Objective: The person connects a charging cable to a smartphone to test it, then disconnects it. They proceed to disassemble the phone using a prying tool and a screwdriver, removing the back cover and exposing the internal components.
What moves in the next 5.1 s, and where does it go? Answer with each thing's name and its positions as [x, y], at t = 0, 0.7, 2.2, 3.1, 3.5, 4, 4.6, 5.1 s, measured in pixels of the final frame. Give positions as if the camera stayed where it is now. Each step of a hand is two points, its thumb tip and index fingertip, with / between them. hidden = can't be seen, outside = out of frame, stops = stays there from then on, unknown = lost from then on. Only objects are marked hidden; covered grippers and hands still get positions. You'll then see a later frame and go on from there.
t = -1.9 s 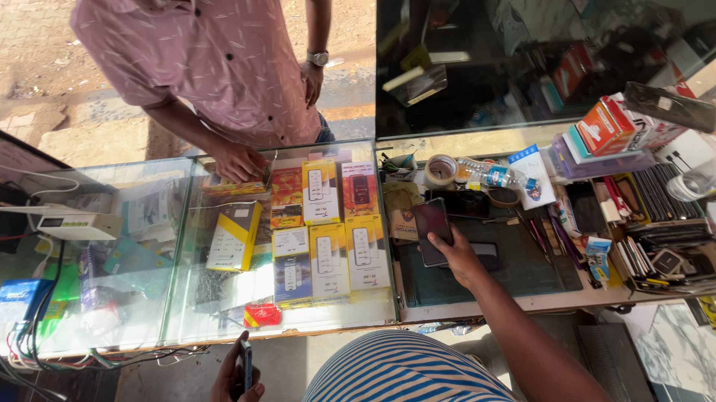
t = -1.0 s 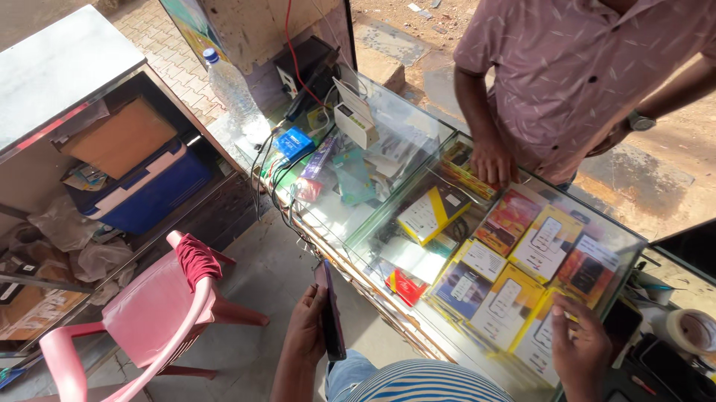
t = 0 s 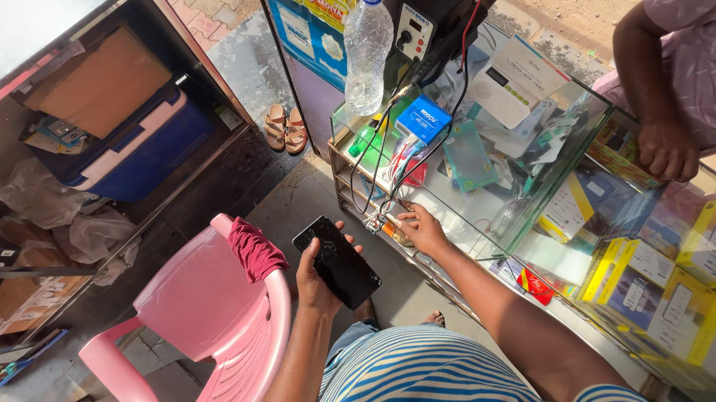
blue Vivo smartphone with cracked screen: [337, 262] [339, 272] [299, 309] [328, 293] [378, 239] [474, 191] [508, 184] [525, 175]
red charging cable: [465, 45] [465, 45] [465, 45] outside [646, 85] outside outside outside
left hand: [313, 241]/[340, 224] [331, 249]/[350, 242] [283, 286]/[305, 274] [314, 270]/[337, 259] [323, 204]/[387, 198] [409, 164]/[478, 147] [446, 166]/[514, 147] [462, 163]/[523, 131]
right hand: [400, 226]/[404, 208] [401, 204]/[405, 204] [390, 174]/[392, 170] [466, 81]/[474, 80] [532, 199]/[521, 210] [585, 255]/[582, 243] [598, 243]/[618, 246] [596, 241]/[617, 245]

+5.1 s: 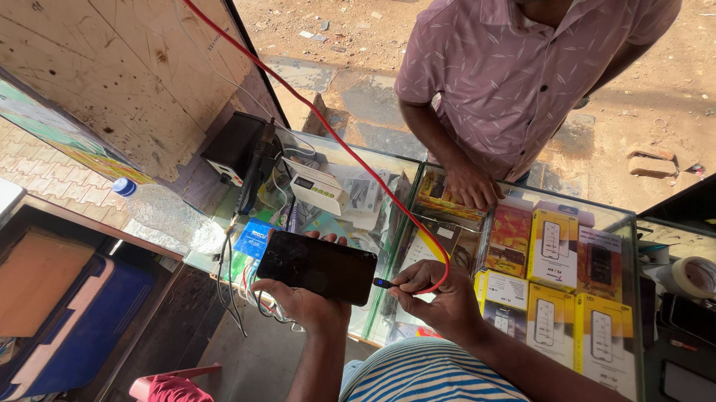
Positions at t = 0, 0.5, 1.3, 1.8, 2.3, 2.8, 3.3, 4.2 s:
blue Vivo smartphone with cracked screen: [318, 267] [320, 263] [323, 272] [323, 289] [277, 352] [278, 354] [279, 351] [291, 343]
red charging cable: [349, 151] [350, 146] [389, 150] [392, 161] [329, 190] [327, 183] [334, 182] [340, 190]
left hand: [249, 288]/[300, 232] [260, 286]/[280, 232] [249, 302]/[278, 236] [259, 330]/[282, 266] outside/[230, 335] outside/[236, 338] outside/[235, 335] [228, 391]/[249, 326]
right hand: [397, 296]/[411, 293] [400, 288]/[402, 271] [414, 275]/[417, 259] [415, 266]/[416, 251] [375, 295]/[369, 284] [374, 301]/[367, 291] stops

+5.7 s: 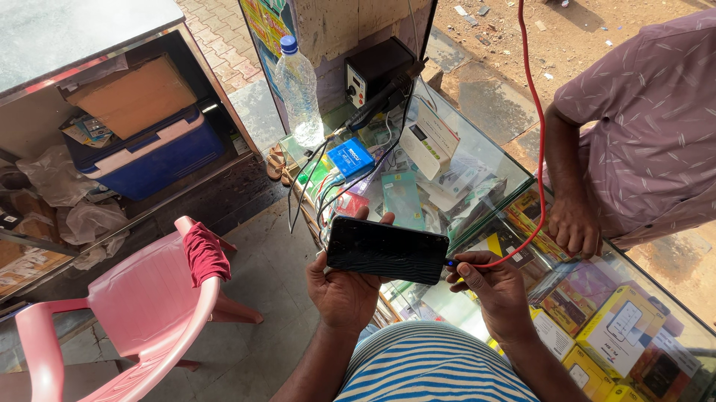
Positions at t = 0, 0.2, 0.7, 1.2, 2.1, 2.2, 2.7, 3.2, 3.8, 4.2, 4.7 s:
blue Vivo smartphone with cracked screen: [387, 250] [387, 254] [388, 258] [414, 260] [411, 260] [412, 260] [419, 257] [415, 259] [415, 268] [403, 280] [398, 284]
red charging cable: [543, 134] [543, 136] [550, 135] [586, 136] [557, 155] [558, 155] [551, 142] [551, 142] [604, 161] [589, 185] [570, 184]
left hand: [320, 252]/[354, 216] [314, 245]/[369, 220] [315, 246]/[365, 224] [347, 247]/[393, 230] [387, 252]/[368, 221] [387, 253]/[369, 221] [360, 245]/[386, 244] [356, 243]/[384, 243] [358, 255]/[363, 219] [325, 254]/[358, 212] [307, 260]/[351, 210]
right hand: [464, 269]/[457, 258] [463, 272]/[456, 261] [453, 288]/[449, 267] [456, 288]/[449, 283] [445, 282]/[441, 267] [447, 283]/[442, 267] [464, 273]/[455, 266] [460, 277]/[451, 268] [461, 279]/[457, 263] [449, 302]/[447, 287] [445, 308]/[441, 291]

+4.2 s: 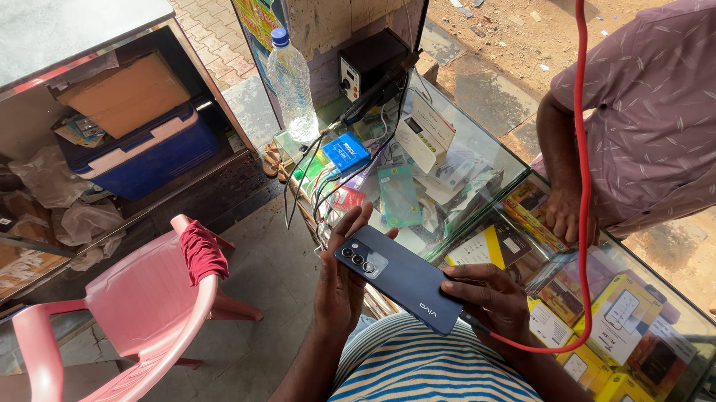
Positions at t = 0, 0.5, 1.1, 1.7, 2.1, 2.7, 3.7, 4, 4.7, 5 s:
blue Vivo smartphone with cracked screen: [401, 278] [396, 282] [397, 283] [411, 262] [408, 259] [409, 258] [415, 259] [395, 263] stops
red charging cable: [585, 179] [566, 178] [567, 177] [536, 130] [531, 127] [517, 127] [521, 132] [524, 134] [516, 140] [527, 140]
left hand: [321, 254]/[353, 211] [303, 261]/[347, 209] [298, 262]/[347, 208] [349, 257]/[375, 245] [374, 263]/[378, 250] [378, 269]/[375, 251] [364, 266]/[383, 249] [327, 258]/[365, 247] [324, 259]/[367, 244] [332, 256]/[372, 244]
right hand: [447, 298]/[445, 283] [444, 305]/[439, 288] [444, 305]/[440, 288] [457, 273]/[450, 266] [462, 268]/[451, 261] [442, 268]/[438, 252] [456, 257]/[443, 246] [466, 249]/[453, 249] [470, 255]/[460, 253] [444, 275]/[435, 275]

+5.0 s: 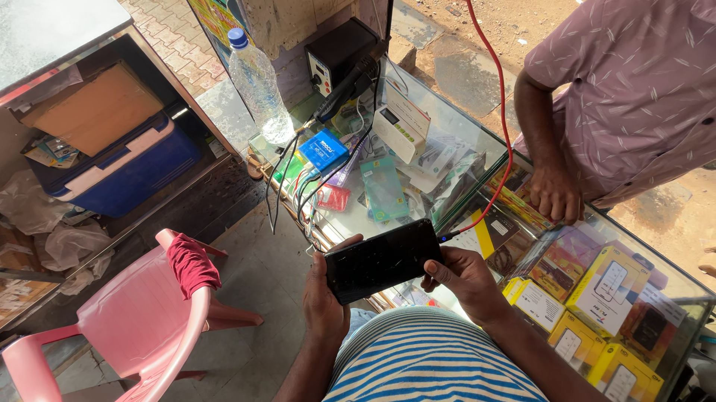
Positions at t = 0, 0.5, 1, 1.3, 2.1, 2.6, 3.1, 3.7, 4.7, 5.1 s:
blue Vivo smartphone with cracked screen: [383, 261] [402, 264] [405, 260] [404, 262] [384, 265] [349, 247] [340, 239] [340, 235] stops
red charging cable: [505, 123] [498, 105] [507, 108] [508, 106] [491, 107] [471, 108] [483, 114] [485, 123] [475, 115] [475, 120]
left hand: [313, 257]/[355, 241] [351, 263]/[366, 250] [403, 305]/[361, 227] [395, 301]/[370, 239] [374, 301]/[352, 246] [325, 278]/[310, 221] [305, 267]/[295, 206] [304, 256]/[306, 197] [309, 257]/[312, 196] [311, 260]/[315, 199]
right hand: [430, 266]/[421, 268] [445, 260]/[435, 262] [451, 253]/[439, 258] [452, 258]/[439, 262] [431, 265]/[415, 267] [403, 255]/[390, 253] [395, 255]/[383, 249] [388, 252]/[377, 250] [407, 251]/[382, 249] [408, 248]/[386, 246]

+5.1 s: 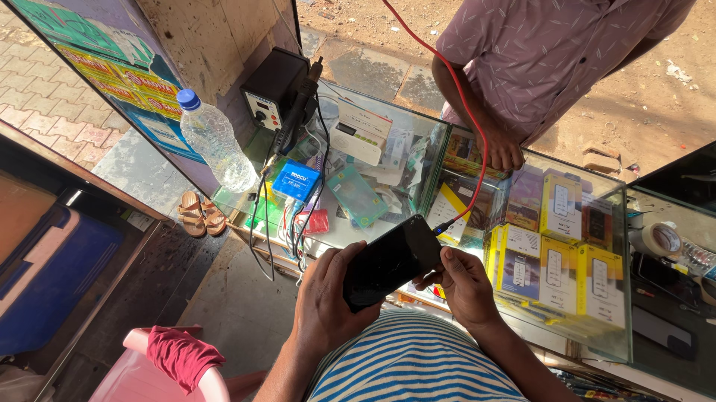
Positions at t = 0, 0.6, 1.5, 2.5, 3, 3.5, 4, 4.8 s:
blue Vivo smartphone with cracked screen: [392, 262] [387, 258] [382, 260] [385, 259] [391, 262] [400, 270] [404, 273] [390, 260]
red charging cable: [472, 116] [477, 119] [455, 116] [446, 114] [447, 109] [446, 108] [452, 104] [469, 111]
left hand: [376, 302]/[360, 242] [383, 296]/[320, 226] [387, 300]/[354, 235] [389, 299]/[352, 233] [392, 305]/[368, 239] [398, 307]/[389, 259] [400, 311]/[391, 264] [381, 300]/[363, 232]
right hand: [449, 252]/[427, 258] [450, 250]/[431, 259] [441, 244]/[417, 259] [439, 243]/[417, 254] [438, 244]/[416, 252] [438, 244]/[414, 253] [442, 247]/[418, 250] [427, 266]/[417, 262]

